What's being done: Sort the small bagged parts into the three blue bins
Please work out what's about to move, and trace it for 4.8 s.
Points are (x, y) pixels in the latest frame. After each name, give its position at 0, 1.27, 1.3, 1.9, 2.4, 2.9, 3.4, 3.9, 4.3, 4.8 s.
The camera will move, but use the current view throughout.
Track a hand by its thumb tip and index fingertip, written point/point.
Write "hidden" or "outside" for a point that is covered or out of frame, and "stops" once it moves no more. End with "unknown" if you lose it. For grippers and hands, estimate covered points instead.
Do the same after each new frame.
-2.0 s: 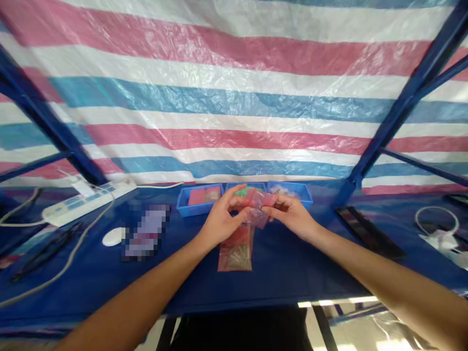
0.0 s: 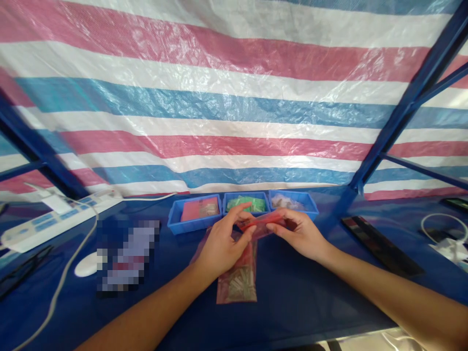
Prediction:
pink bag of small parts: (262, 222) (233, 194) (228, 190) (202, 206) (203, 203) (205, 205) (205, 206) (202, 212) (198, 220) (198, 220)
pink bag of small parts: (238, 278) (238, 278) (238, 278) (238, 278) (238, 278) (238, 278) (238, 278) (237, 281) (251, 251) (256, 228)
left hand: (254, 231)/(254, 206) (223, 201)/(224, 198) (218, 198)/(220, 195) (192, 198)/(191, 200) (197, 197)/(196, 194) (195, 201)/(196, 193) (198, 203)/(196, 200) (219, 206)/(220, 206) (240, 216)/(248, 214) (256, 229)/(255, 226)
right hand: (270, 227)/(265, 223) (278, 212)/(269, 209) (278, 212)/(269, 208) (269, 226)/(262, 225) (268, 230)/(262, 229) (268, 238)/(258, 237) (268, 238)/(258, 238) (258, 316)/(235, 283) (263, 248)/(254, 254) (276, 217)/(262, 226)

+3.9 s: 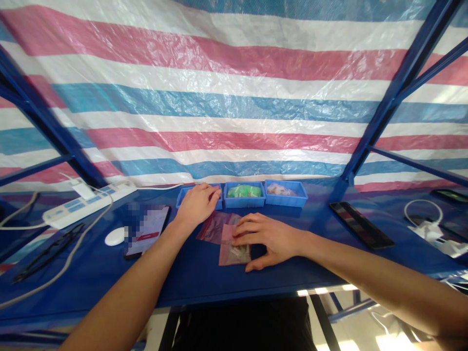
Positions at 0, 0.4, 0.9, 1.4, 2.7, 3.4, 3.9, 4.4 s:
pink bag of small parts: (234, 247) (245, 224) (250, 207) (248, 205) (251, 202) (247, 211) (247, 205) (248, 206)
left hand: (219, 192)/(221, 194) (237, 197)/(244, 197) (250, 208)/(250, 208) (246, 203)/(241, 190) (253, 212)/(255, 205) (249, 207)/(248, 194) (247, 205)/(239, 185) (249, 206)/(236, 179)
right hand: (250, 272)/(232, 248) (254, 221)/(248, 228) (266, 197)/(256, 206) (259, 208)/(262, 203) (254, 219)/(252, 206) (260, 206)/(259, 195) (257, 211)/(258, 200) (259, 208)/(259, 193)

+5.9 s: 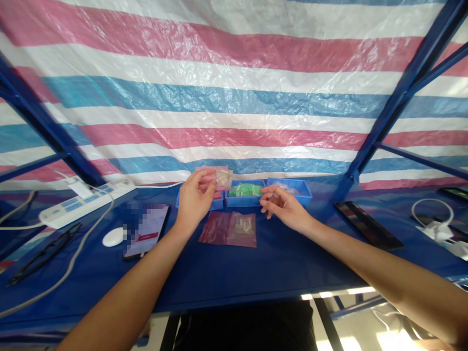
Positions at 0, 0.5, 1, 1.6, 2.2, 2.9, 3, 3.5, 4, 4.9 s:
pink bag of small parts: (216, 179) (207, 191) (200, 194) stops
pink bag of small parts: (229, 229) (229, 229) (229, 229) (231, 227) (244, 231) (247, 233) (247, 233) (251, 216) (251, 205) (258, 215)
left hand: (215, 183)/(214, 174) (202, 192)/(204, 187) (216, 191)/(219, 188) (215, 192)/(218, 190) (242, 217)/(247, 212) (247, 215)/(253, 209) (249, 215)/(255, 207) (255, 219)/(254, 197) (249, 205)/(244, 191) (259, 219)/(255, 216)
right hand: (263, 204)/(261, 193) (262, 207)/(260, 195) (258, 223)/(250, 212) (257, 248)/(247, 233) (258, 228)/(250, 214) (257, 225)/(251, 210) (257, 224)/(250, 206) (261, 212)/(262, 211) (264, 204)/(266, 202) (265, 206)/(265, 206)

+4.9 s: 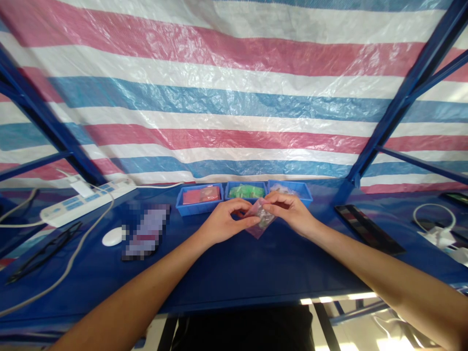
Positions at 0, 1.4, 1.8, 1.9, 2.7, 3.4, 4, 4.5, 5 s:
pink bag of small parts: (259, 217) (258, 204) (217, 183) (207, 186) (203, 189) (197, 193) stops
blue plastic bin: (291, 193) (291, 193) (291, 193) (291, 193) (288, 194) (297, 177) (276, 206) (270, 207) (263, 208)
bunch of clear bags of parts: (283, 189) (283, 189) (283, 189) (283, 189) (281, 190) (290, 176) (273, 206) (257, 215) (250, 224)
left hand: (259, 222)/(255, 218) (253, 209)/(248, 198) (208, 183)/(210, 171) (200, 182)/(203, 175) (220, 194)/(220, 194) (229, 194)/(232, 191) (243, 213)/(246, 208) (249, 229)/(252, 202) (240, 227)/(249, 206)
right hand: (266, 208)/(266, 209) (271, 198)/(270, 188) (266, 205)/(265, 195) (265, 206)/(263, 197) (281, 197)/(278, 184) (292, 188)/(306, 159) (287, 215)/(292, 162) (274, 214)/(277, 175) (265, 225)/(270, 180)

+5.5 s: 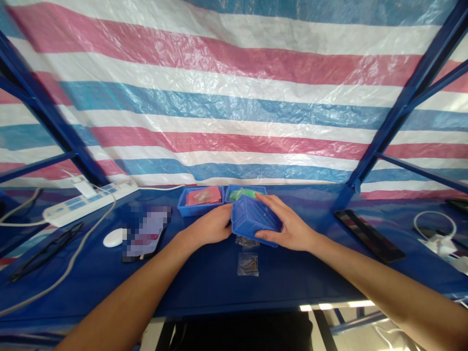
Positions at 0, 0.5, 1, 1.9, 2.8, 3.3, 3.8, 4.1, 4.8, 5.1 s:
blue plastic bin: (256, 220) (278, 203) (296, 183) (287, 198) (286, 193) stops
blue plastic bin: (244, 193) (244, 193) (244, 193) (244, 193) (255, 192) (283, 198) (287, 206) (281, 208) (284, 202) (294, 189)
bunch of green bags of parts: (243, 194) (243, 194) (243, 194) (243, 194) (255, 188) (279, 195) (269, 216) (266, 218) (277, 222) (277, 222)
left hand: (240, 225)/(253, 222) (247, 218)/(255, 213) (255, 224)/(262, 217) (234, 206)/(239, 200) (242, 201)/(244, 197) (254, 217)/(252, 192) (266, 247)/(262, 202) (265, 248)/(260, 202) (264, 246)/(262, 202) (262, 235)/(263, 201)
right hand: (259, 238)/(256, 195) (281, 201)/(279, 179) (306, 176)/(302, 169) (294, 190)/(294, 188) (276, 213)/(278, 181) (303, 188)/(298, 167) (293, 196)/(290, 170) (281, 211)/(279, 177) (283, 214)/(277, 181) (292, 196)/(300, 163)

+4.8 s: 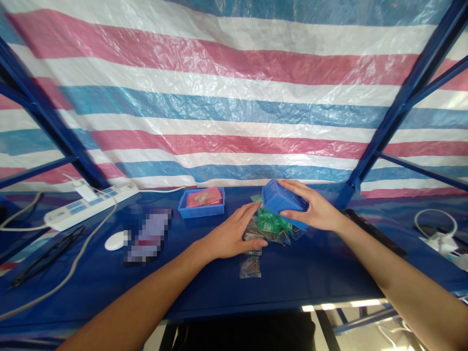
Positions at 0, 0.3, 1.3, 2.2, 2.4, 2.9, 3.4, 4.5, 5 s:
pink bag of small parts: (204, 198) (204, 198) (204, 198) (204, 198) (204, 198) (210, 195) (214, 193) (211, 191) (212, 194)
blue plastic bin: (284, 203) (294, 189) (251, 164) (249, 193) (248, 197) stops
left hand: (265, 247)/(262, 203) (264, 236)/(264, 201) (246, 181)/(257, 175) (248, 198)/(255, 199) (247, 204)/(255, 202) (225, 199)/(227, 192) (217, 197)/(208, 194) (213, 195)/(207, 183) (215, 196)/(205, 189)
right hand: (283, 214)/(278, 182) (292, 196)/(300, 164) (281, 201)/(287, 173) (287, 200)/(281, 198) (285, 202)/(277, 199) (285, 202)/(276, 199) (282, 204)/(277, 201) stops

